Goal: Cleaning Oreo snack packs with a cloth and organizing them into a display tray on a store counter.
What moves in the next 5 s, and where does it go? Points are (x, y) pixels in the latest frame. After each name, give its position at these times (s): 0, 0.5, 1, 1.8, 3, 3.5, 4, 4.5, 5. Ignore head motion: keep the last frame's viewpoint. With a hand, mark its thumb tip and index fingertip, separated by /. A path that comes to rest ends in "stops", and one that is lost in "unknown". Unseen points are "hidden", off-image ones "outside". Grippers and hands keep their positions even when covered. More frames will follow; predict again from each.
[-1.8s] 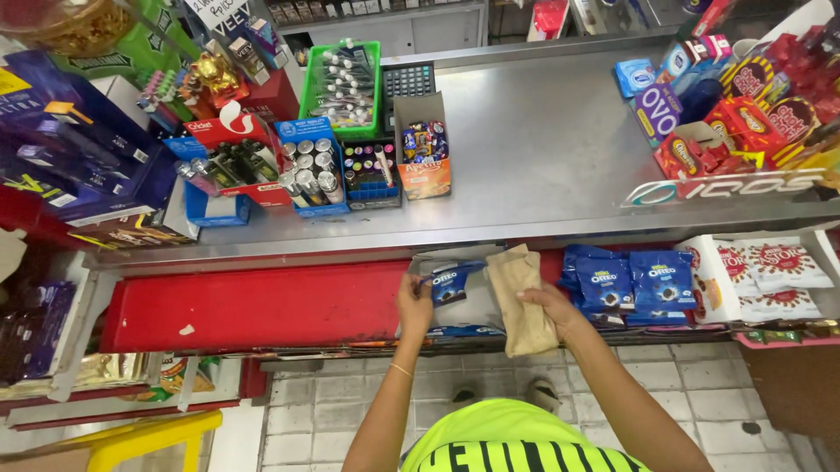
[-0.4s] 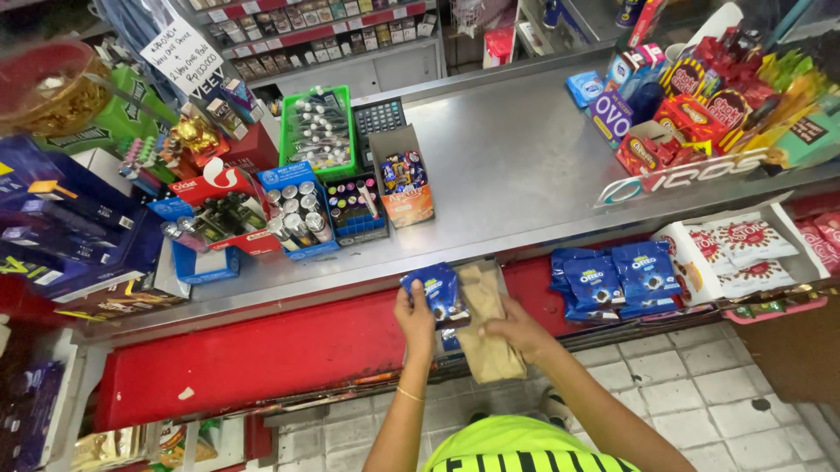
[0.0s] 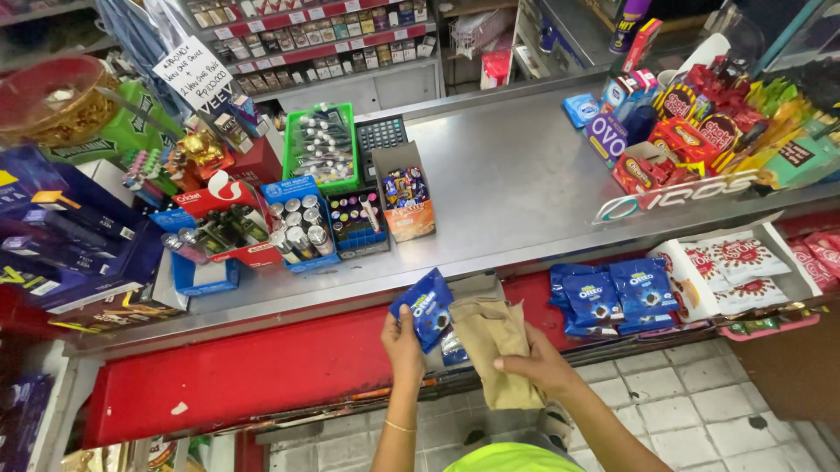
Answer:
beige cloth: (496, 351) (548, 329) (626, 366) (658, 334) (513, 314) (527, 312) (530, 317) (598, 323) (624, 312)
blue Oreo pack: (424, 309) (481, 331) (570, 304) (589, 288) stops
blue Oreo pack: (454, 349) (454, 349) (454, 349) (454, 349) (479, 323) (487, 315) (504, 292) (534, 313) (556, 320)
left hand: (405, 307)/(414, 304) (459, 318)/(468, 325) (559, 285)/(565, 290) (547, 290)/(545, 293) (485, 307)/(476, 294) (481, 304)/(464, 286) (488, 291)/(518, 291) (542, 288)/(552, 292) (556, 295)/(572, 296)
right hand: (500, 364)/(499, 328) (545, 341)/(553, 316) (637, 367)/(630, 336) (676, 335)/(661, 317) (519, 327)/(521, 291) (524, 316)/(524, 292) (558, 339)/(543, 298) (600, 339)/(602, 310) (620, 318)/(637, 297)

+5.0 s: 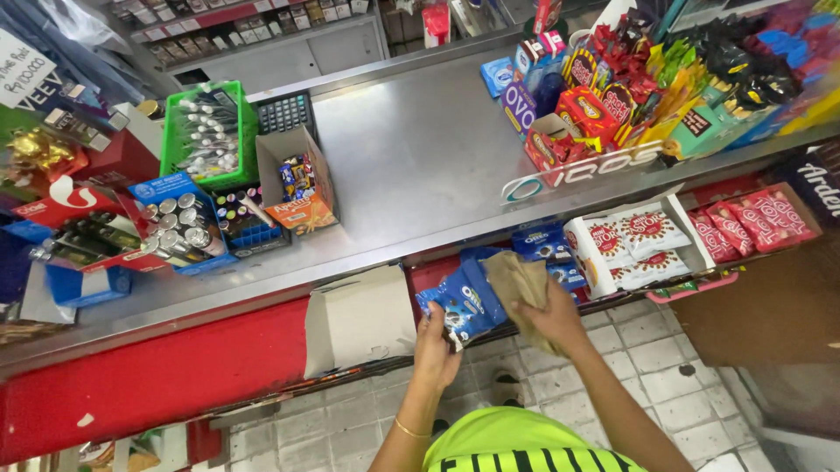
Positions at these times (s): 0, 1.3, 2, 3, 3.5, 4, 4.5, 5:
beige cloth: (522, 296) (471, 307) (267, 342) (275, 348) stops
blue Oreo pack: (480, 278) (480, 278) (480, 278) (480, 278) (480, 278) (449, 291) (355, 319) (344, 312)
blue Oreo pack: (455, 309) (379, 390) (199, 427) (393, 301) (382, 297) stops
left hand: (433, 297)/(452, 294) (348, 422)/(362, 401) (194, 465)/(185, 464) (395, 318)/(372, 301) (395, 310)/(378, 294) (461, 292)/(447, 285) (352, 310)/(323, 300) (326, 364)/(302, 343)
right hand: (509, 309)/(530, 282) (481, 303)/(475, 293) (257, 340)/(267, 299) (429, 343)/(432, 333) (501, 311)/(499, 281) (469, 322)/(456, 298) (388, 348)/(379, 330) (366, 334)/(352, 310)

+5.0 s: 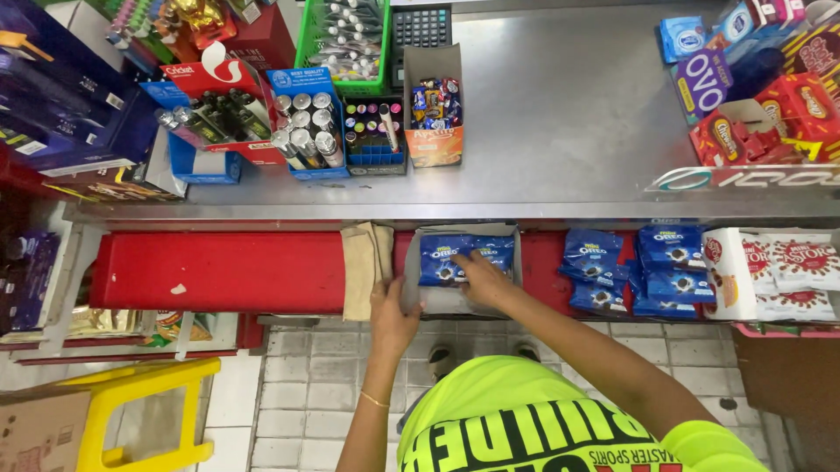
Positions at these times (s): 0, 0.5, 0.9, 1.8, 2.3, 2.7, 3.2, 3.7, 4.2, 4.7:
blue Oreo pack: (592, 254) (592, 254) (592, 254) (587, 252) (593, 257) (558, 253) (446, 263) (447, 257) stops
blue Oreo pack: (598, 296) (598, 296) (598, 296) (598, 296) (598, 296) (598, 296) (598, 296) (598, 296) (587, 288) (548, 255)
left hand: (425, 305)/(405, 277) (422, 315)/(411, 280) (453, 304)/(444, 285) (485, 294)/(484, 265) (475, 282)/(486, 259) (461, 302)/(457, 290) (465, 319)/(455, 299) (446, 280)/(450, 270) (451, 292)/(450, 269) (451, 290)/(449, 265)
right hand: (464, 287)/(454, 259) (469, 275)/(465, 254) (589, 282)/(610, 255) (596, 273)/(604, 255) (609, 275)/(619, 259) (572, 273)/(577, 257) (465, 276)/(461, 263) (502, 278)/(502, 264) (596, 312)/(598, 290) (564, 275)/(565, 258)

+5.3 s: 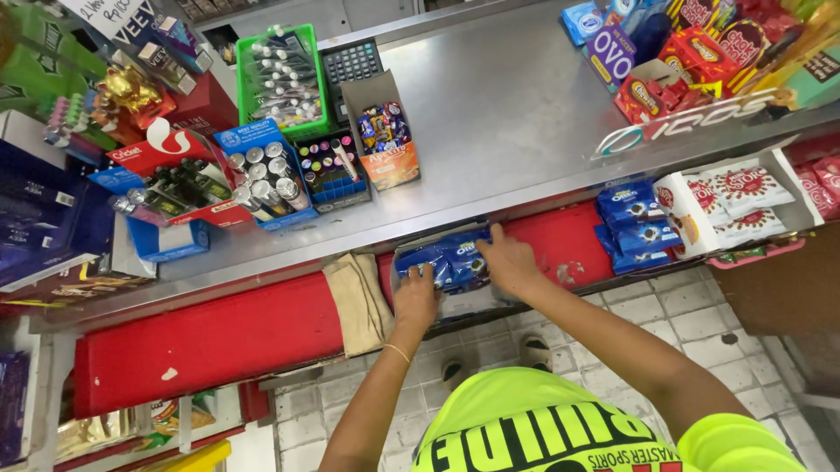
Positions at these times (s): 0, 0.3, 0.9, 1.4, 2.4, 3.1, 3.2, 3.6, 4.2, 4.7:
blue Oreo pack: (629, 203) (629, 203) (629, 203) (626, 199) (522, 242) (434, 307) (435, 309) (435, 304) (433, 293) (435, 295)
left hand: (437, 294)/(427, 274) (435, 294)/(424, 271) (453, 295)/(444, 267) (488, 289)/(476, 254) (445, 334)/(433, 318) (434, 338)/(425, 330) (435, 338)/(428, 331) (442, 316)/(438, 303) (468, 314)/(455, 296) (468, 317)/(451, 298)
right hand: (494, 266)/(478, 246) (486, 275)/(468, 262) (538, 248)/(535, 232) (645, 220)/(642, 200) (543, 268)/(541, 248) (456, 314)/(450, 301) (457, 314)/(449, 302) (463, 300)/(454, 295) (437, 266)/(433, 263) (454, 265)/(447, 255)

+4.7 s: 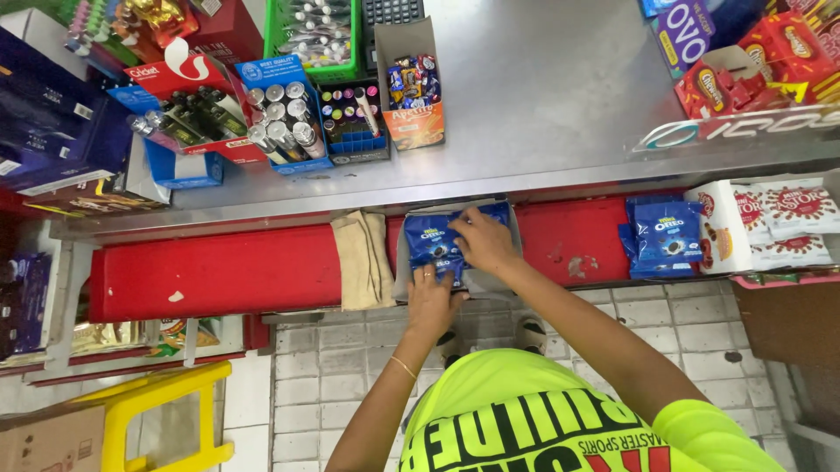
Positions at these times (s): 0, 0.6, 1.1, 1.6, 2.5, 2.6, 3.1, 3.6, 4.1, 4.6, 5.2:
blue Oreo pack: (665, 233) (665, 233) (668, 234) (662, 237) (477, 244) (478, 249) (485, 267) stops
left hand: (464, 297)/(451, 276) (468, 293)/(454, 251) (467, 287)/(457, 251) (469, 280)/(453, 256) (464, 268)/(457, 258) (468, 275)/(461, 264) (468, 304)/(468, 281) (482, 308)/(471, 282) (477, 289)/(467, 244) (495, 277)/(484, 233) (499, 272)/(488, 229)
right hand: (460, 243)/(455, 231) (487, 253)/(482, 244) (665, 258)/(686, 240) (653, 258)/(685, 238) (501, 273)/(492, 250) (504, 274)/(493, 255) (512, 283)/(500, 271) (502, 280)/(497, 264) (499, 270)/(480, 235) (568, 247)/(568, 227) (648, 241)/(667, 227)

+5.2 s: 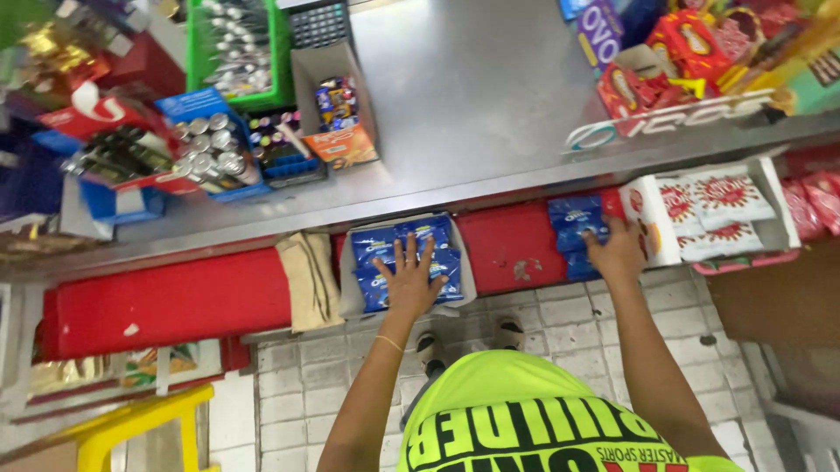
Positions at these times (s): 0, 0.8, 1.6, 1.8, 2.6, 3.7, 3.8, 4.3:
blue Oreo pack: (577, 222) (521, 227) (378, 279) (378, 281) (373, 287) stops
blue Oreo pack: (583, 265) (583, 265) (583, 265) (583, 265) (583, 265) (541, 260) (522, 264) (456, 290)
left hand: (444, 280)/(429, 239) (348, 298)/(342, 290) (364, 291)/(348, 261) (372, 296)/(356, 271) (397, 296)/(381, 268) (514, 271)/(494, 260) (500, 266)/(491, 257) (434, 272)/(436, 276)
right hand: (588, 236)/(605, 221) (536, 243)/(545, 234) (396, 294)/(398, 267) (393, 297)/(391, 271) (516, 257)/(522, 240) (568, 279)/(568, 262) (551, 284)/(551, 266) (476, 269)/(476, 265)

